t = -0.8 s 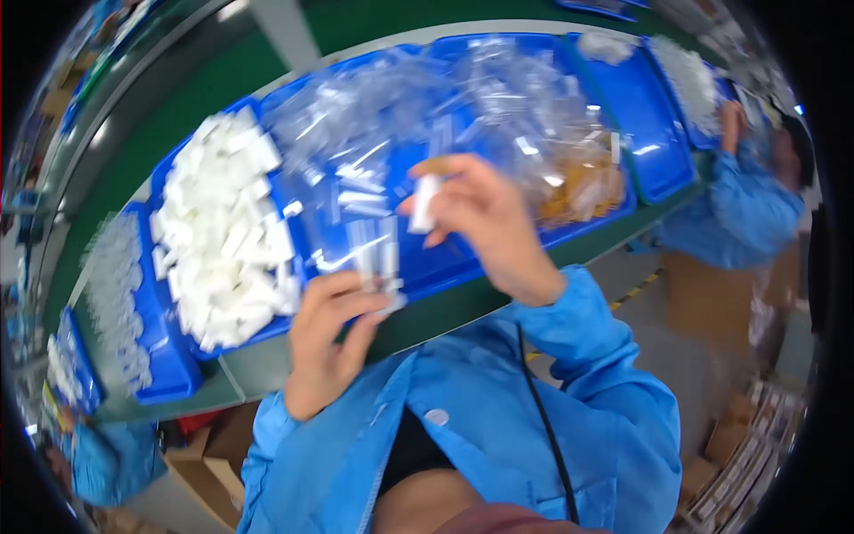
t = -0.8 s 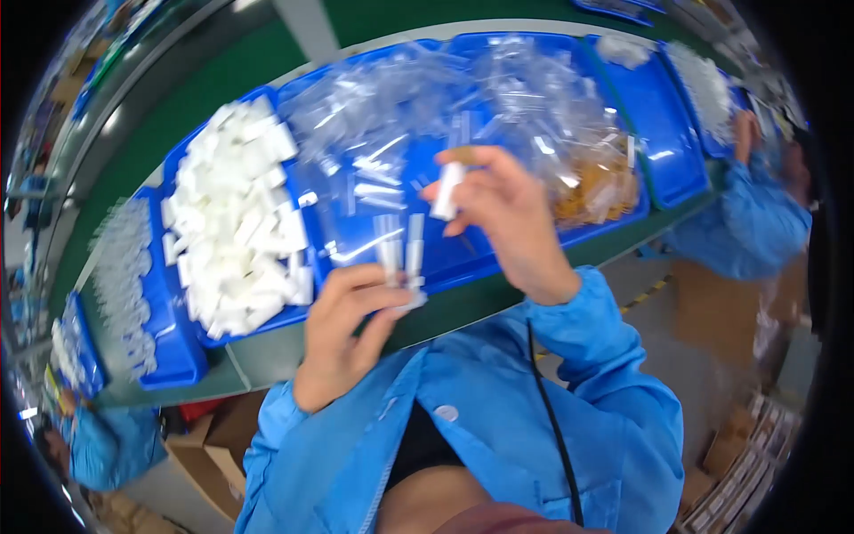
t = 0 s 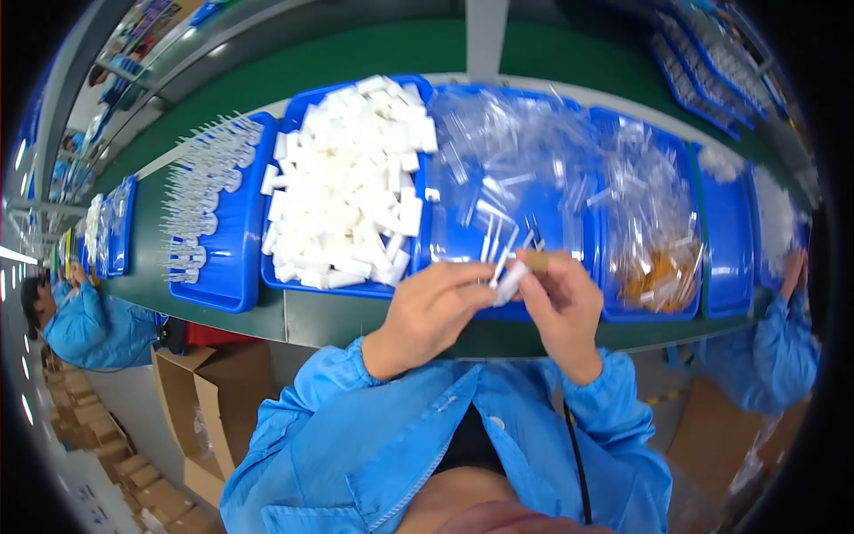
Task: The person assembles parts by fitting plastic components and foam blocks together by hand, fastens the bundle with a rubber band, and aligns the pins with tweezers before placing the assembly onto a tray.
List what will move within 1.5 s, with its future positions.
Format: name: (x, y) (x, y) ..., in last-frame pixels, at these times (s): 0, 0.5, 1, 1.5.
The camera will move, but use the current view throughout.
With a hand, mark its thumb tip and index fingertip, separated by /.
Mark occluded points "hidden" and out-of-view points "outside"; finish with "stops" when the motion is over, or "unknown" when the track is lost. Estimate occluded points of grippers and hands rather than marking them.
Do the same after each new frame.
clear plastic pin assembly: (496, 260) (504, 274) (499, 280) (499, 280)
left hand: (479, 303)/(487, 289) (497, 308)/(506, 295) (508, 233)/(531, 202) (648, 59)/(620, 45)
right hand: (522, 281)/(518, 259) (531, 287)/(533, 256) (662, 261)/(664, 233) (738, 112)/(735, 122)

